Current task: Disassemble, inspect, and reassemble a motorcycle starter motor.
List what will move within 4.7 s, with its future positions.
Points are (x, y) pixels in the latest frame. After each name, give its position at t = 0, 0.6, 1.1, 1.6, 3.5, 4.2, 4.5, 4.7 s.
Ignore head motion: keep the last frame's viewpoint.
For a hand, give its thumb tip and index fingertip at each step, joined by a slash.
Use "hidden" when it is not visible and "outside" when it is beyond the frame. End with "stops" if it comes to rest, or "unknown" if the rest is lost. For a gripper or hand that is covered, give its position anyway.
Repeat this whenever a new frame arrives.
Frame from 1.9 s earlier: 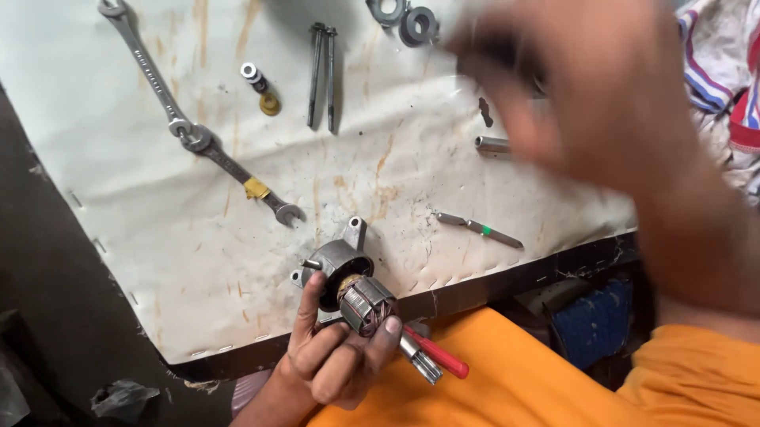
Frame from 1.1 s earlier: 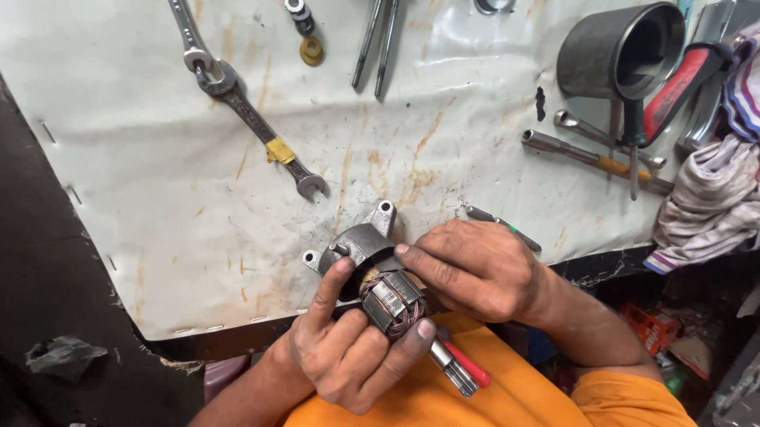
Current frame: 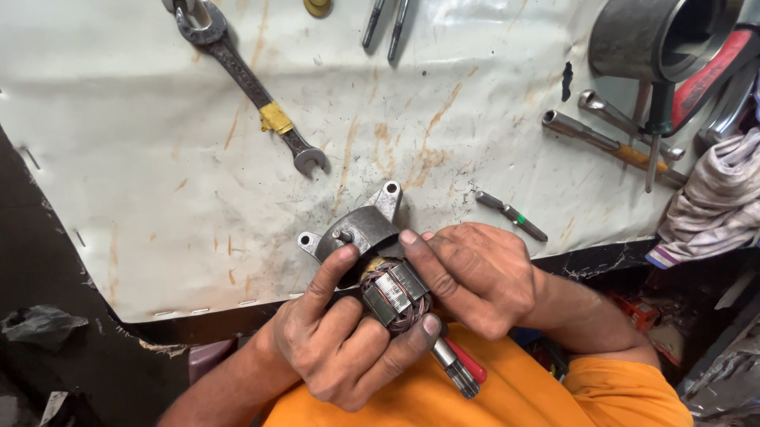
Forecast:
starter motor armature with grey end housing: (380, 275) (382, 277) (375, 277) (413, 376) outside (394, 278) (396, 258) (399, 254)
red-handled screwdriver: (467, 362) (478, 375) (465, 363) hidden hidden (464, 359) (482, 349) (488, 346)
flat metal blade with a hole: (391, 250) (391, 251) hidden hidden hidden (438, 208) (445, 192) (450, 188)
left hand: (400, 315)/(431, 306) (407, 315)/(437, 315) (412, 314)/(429, 323) (369, 350)/(393, 359) unknown
right hand: (419, 259)/(411, 231) (409, 275)/(405, 232) (409, 264)/(405, 235) (456, 374)/(456, 368) outside outside/(400, 216) (480, 354)/(407, 213) (483, 334)/(411, 209)

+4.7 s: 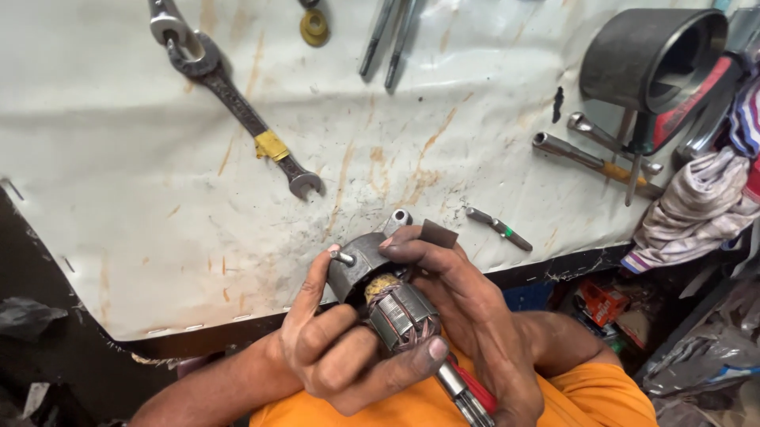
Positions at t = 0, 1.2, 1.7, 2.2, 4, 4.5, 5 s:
starter motor armature with grey end housing: (389, 297) (372, 309) (370, 319) (371, 326) hidden hidden (407, 277)
red-handled screwdriver: (474, 387) (453, 367) (462, 364) (453, 377) hidden hidden (451, 361)
green-handled screwdriver: (641, 140) (641, 140) (641, 140) (641, 140) (641, 140) (641, 140) (565, 214)
flat metal blade with a hole: (439, 235) (400, 226) (391, 230) (422, 227) (443, 252) (498, 198) (498, 198)
left hand: (409, 314)/(445, 342) (449, 346)/(384, 281) (445, 346)/(390, 276) (439, 362)/(380, 301) unknown
right hand: (471, 384)/(401, 249) outside/(371, 224) outside/(358, 237) (474, 416)/(387, 251) (486, 265)/(500, 246) (645, 203)/(682, 200) (583, 216)/(598, 178)

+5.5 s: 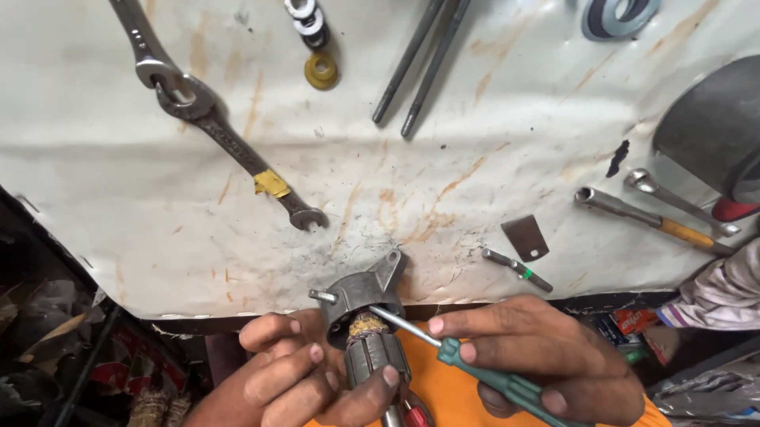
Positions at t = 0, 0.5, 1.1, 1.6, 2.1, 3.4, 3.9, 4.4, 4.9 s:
starter motor armature with grey end housing: (369, 332) (374, 321) (378, 331) (381, 325) (370, 311) outside outside outside outside
red-handled screwdriver: (414, 414) (413, 403) hidden hidden hidden outside outside outside hidden
green-handled screwdriver: (475, 363) (449, 366) (484, 365) (485, 324) (504, 318) outside outside outside hidden
left hand: (395, 351)/(392, 369) (420, 369)/(409, 363) (404, 367)/(401, 392) (386, 355)/(365, 341) (368, 340)/(368, 362) outside/(375, 408) outside/(392, 419) outside/(372, 421) outside
right hand: (558, 388)/(474, 347) (464, 377)/(466, 355) (516, 384)/(511, 371) (432, 344)/(436, 279) (444, 337)/(455, 278) outside outside outside (391, 417)/(394, 377)

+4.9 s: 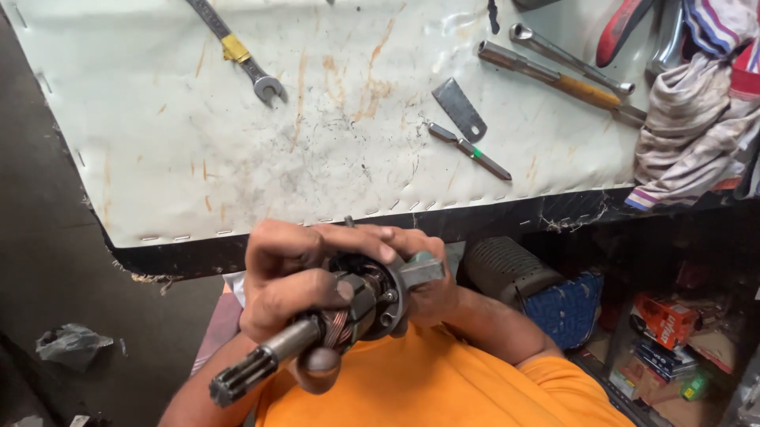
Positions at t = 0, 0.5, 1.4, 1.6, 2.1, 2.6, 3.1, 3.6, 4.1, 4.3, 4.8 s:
starter motor armature with grey end housing: (354, 306) (357, 290) (358, 229) (349, 202) (372, 178) (343, 209) (330, 179) (340, 167) (317, 171) (311, 151) (353, 189)
red-handled screwdriver: hidden hidden hidden (441, 241) (427, 185) (434, 159) (560, 45) (515, 101) stops
green-handled screwdriver: hidden hidden hidden (460, 263) (450, 201) (467, 167) (568, 61) (546, 88) stops
left hand: (317, 363)/(346, 284) (347, 337)/(322, 258) (338, 250)/(339, 195) (312, 200)/(338, 158) (321, 174)/(378, 169) (379, 285)/(362, 161) (362, 220)/(320, 92) (369, 201)/(318, 101) (326, 144)/(315, 84) (348, 150)/(324, 119) (361, 195)/(341, 116)
right hand: (378, 296)/(373, 255) (403, 336)/(365, 228) (367, 295)/(401, 201) (338, 272)/(414, 185) (353, 245)/(401, 151) (357, 238)/(368, 147) (501, 77)/(549, 47) (373, 356)/(434, 325) (190, 393)/(299, 385) (184, 226)/(261, 249) (319, 220)/(319, 118)

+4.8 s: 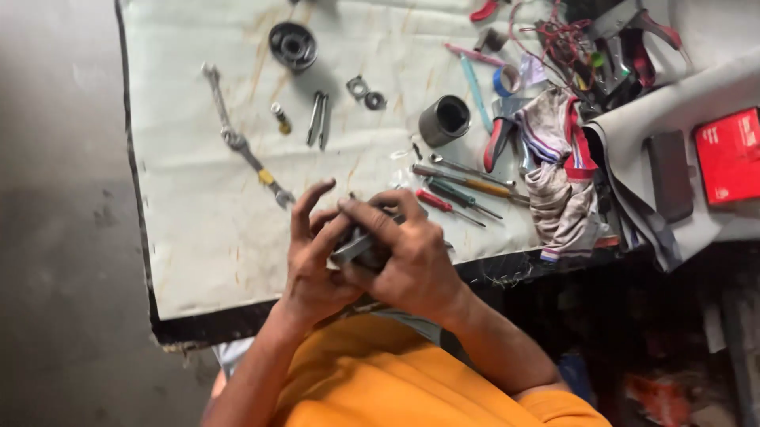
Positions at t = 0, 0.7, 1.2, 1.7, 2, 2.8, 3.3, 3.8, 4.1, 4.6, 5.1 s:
starter motor armature with grey end housing: (362, 243) (377, 289) (388, 323) (385, 343) (387, 341) (405, 336) (401, 352) (415, 323) (397, 325) (407, 331) (394, 335)
left hand: (364, 254)/(351, 206) (368, 333)/(342, 309) (385, 371)/(347, 356) (379, 376)/(356, 342) (381, 380)/(358, 337) (367, 368)/(365, 352) (385, 370)/(367, 360) (418, 305)/(383, 241) (376, 341)/(381, 288) (388, 319)/(385, 288) (391, 331)/(395, 294)
right hand: (344, 266)/(347, 200) (417, 276)/(381, 254) (412, 296)/(380, 294) (420, 339)/(384, 322) (410, 340)/(382, 324) (417, 331)/(385, 327) (411, 394)/(389, 331) (427, 346)/(385, 330) (398, 357)/(365, 343) (383, 359)/(373, 343) (385, 331)/(371, 341)

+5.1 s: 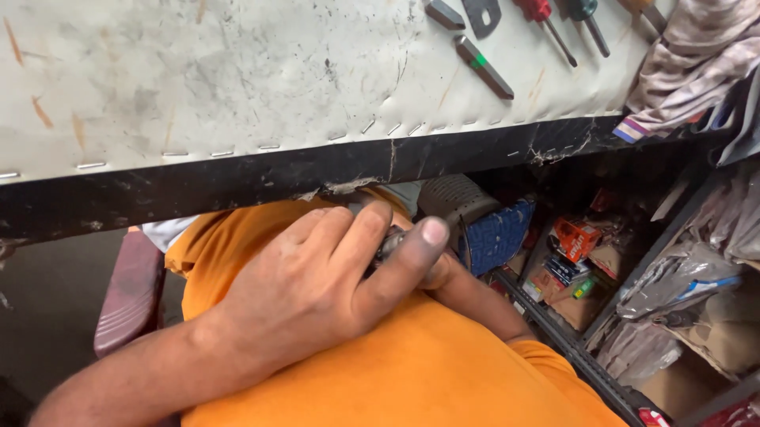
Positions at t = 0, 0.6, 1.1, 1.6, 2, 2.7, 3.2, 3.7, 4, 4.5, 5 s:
starter motor armature with grey end housing: (389, 246) (346, 291) (479, 361) hidden hidden hidden hidden hidden hidden hidden hidden
red-handled screwdriver: (543, 17) (543, 17) (533, 103) hidden hidden hidden hidden hidden hidden hidden hidden
left hand: (392, 266)/(426, 224) (368, 342)/(334, 171) outside/(439, 200) unknown
right hand: (373, 221)/(344, 208) (565, 89)/(580, 72) (545, 130)/(577, 96) unknown

